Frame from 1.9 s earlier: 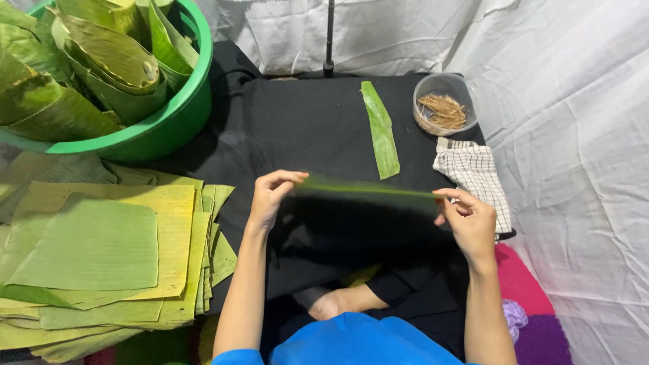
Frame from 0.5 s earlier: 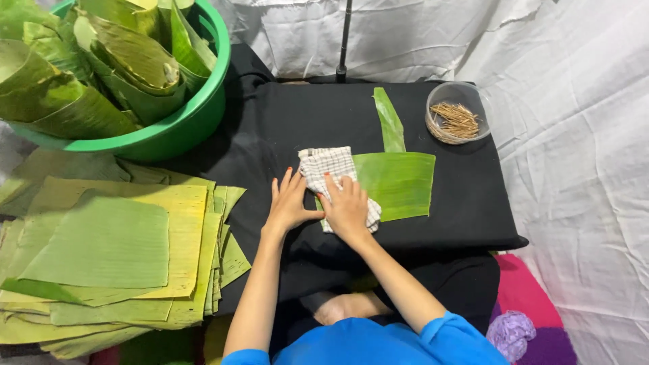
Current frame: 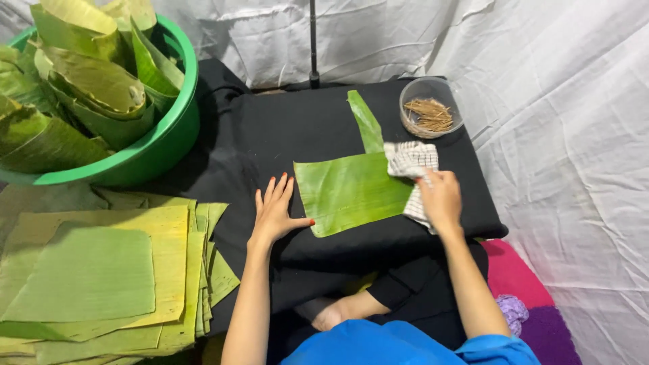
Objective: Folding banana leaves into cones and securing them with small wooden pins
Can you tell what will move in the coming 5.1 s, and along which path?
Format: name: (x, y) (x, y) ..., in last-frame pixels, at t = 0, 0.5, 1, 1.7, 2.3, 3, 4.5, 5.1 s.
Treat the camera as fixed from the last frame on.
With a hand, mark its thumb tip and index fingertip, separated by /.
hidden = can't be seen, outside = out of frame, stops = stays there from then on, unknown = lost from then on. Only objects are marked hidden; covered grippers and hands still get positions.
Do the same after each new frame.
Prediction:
green banana leaf sheet: (355, 193) (355, 193) (352, 203) (353, 211) (354, 211) (342, 192) (309, 207) (318, 213)
white checkered cloth: (416, 174) (466, 196) stops
left hand: (314, 225)/(291, 180) (311, 215)/(294, 183) (300, 195)/(290, 186) (303, 204)/(284, 173) (302, 202)/(285, 176) (302, 211)/(309, 209) (314, 200)/(314, 208) (318, 203)/(318, 209)
right hand: (419, 184)/(423, 172) (401, 184)/(415, 179) (392, 187)/(415, 177) (391, 194)/(410, 161) (402, 189)/(407, 170) (407, 184)/(407, 165) (332, 232)/(319, 217) (349, 208)/(333, 173)

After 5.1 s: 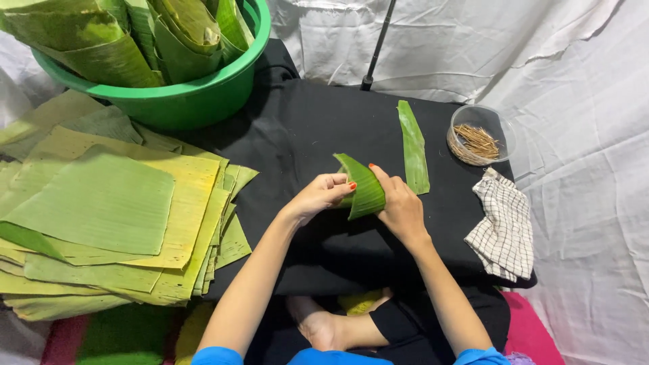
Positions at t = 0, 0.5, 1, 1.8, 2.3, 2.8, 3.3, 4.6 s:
green banana leaf sheet: (363, 189) (376, 177) (368, 186) (368, 182) (374, 178) (371, 178) (378, 174) (365, 168)
left hand: (357, 187)/(355, 193) (356, 196)/(355, 185) (359, 191)/(357, 191) (360, 189)/(353, 204) (360, 195)/(359, 190) (363, 190)/(355, 206) (369, 194)/(363, 195) (359, 189)/(357, 186)
right hand: (380, 206)/(373, 166) (368, 199)/(388, 169) (369, 202)/(383, 168) (375, 201)/(385, 185) (379, 198)/(389, 190) (382, 201)/(390, 192) (385, 198)/(392, 192) (374, 192)/(388, 168)

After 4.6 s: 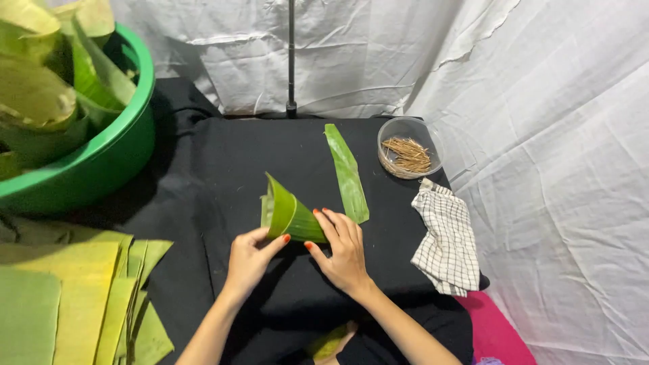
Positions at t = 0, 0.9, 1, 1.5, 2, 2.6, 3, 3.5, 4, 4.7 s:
left hand: (288, 239)/(286, 236) (283, 243)/(285, 240) (283, 241)/(286, 238) (282, 240)/(286, 240) (283, 240)/(288, 239) (283, 238)/(288, 237) (286, 239)/(287, 238) (280, 237)/(279, 226) (275, 235)/(275, 221) (282, 231)/(280, 225)
right hand: (304, 241)/(316, 212) (401, 149)/(403, 149) (406, 148)/(408, 149) (411, 144)/(406, 138) (394, 150)/(396, 150) (409, 148)/(403, 146) (398, 158)/(398, 160) (398, 138)/(394, 132) (295, 223)/(298, 220) (292, 229)/(296, 226)

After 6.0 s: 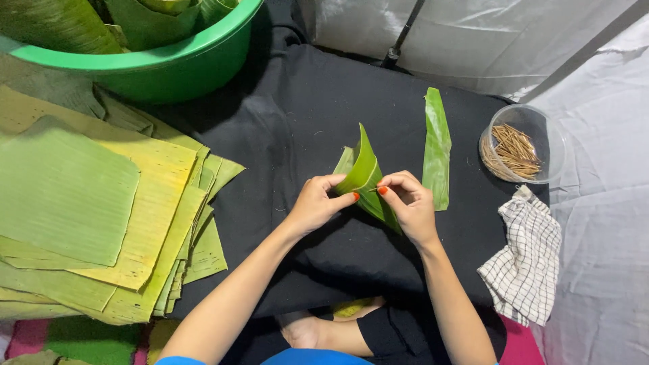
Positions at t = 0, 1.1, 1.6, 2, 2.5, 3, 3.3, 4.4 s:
green banana leaf sheet: (365, 179) (362, 179) (363, 179) (364, 178) (363, 178) (359, 165) (360, 166) (370, 163)
small wooden pin: (372, 190) (368, 189) (371, 187) (369, 188) (366, 188) (359, 176) hidden hidden
left hand: (360, 199)/(361, 188) (363, 196)/(359, 193) (359, 198)/(360, 191) (356, 189)/(358, 192) (354, 189)/(357, 190) (347, 176)/(353, 166) (348, 181)/(350, 168) (342, 179)/(336, 167)
right hand: (377, 188)/(376, 187) (371, 188)/(371, 188) (374, 187)/(375, 183) (373, 186)/(372, 186) (371, 189)/(371, 189) (386, 190)/(385, 168) (384, 195)/(389, 167) (403, 186)/(408, 165)

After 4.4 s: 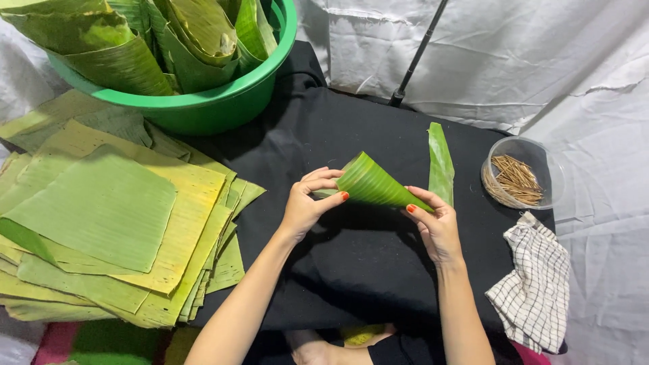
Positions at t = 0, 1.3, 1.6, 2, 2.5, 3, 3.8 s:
green banana leaf sheet: (375, 186) (365, 187) (355, 183) (363, 197) (349, 182) (156, 56) outside
left hand: (351, 199)/(345, 188) (350, 200)/(351, 190) (351, 201)/(318, 153) (352, 212)/(341, 160) (325, 210)/(326, 162) (118, 121)/outside (53, 1)/outside
right hand: (406, 207)/(410, 188) (389, 218)/(392, 188) (383, 221)/(387, 190) (381, 224)/(384, 183) (367, 207)/(390, 157) (201, 126)/(224, 29) outside

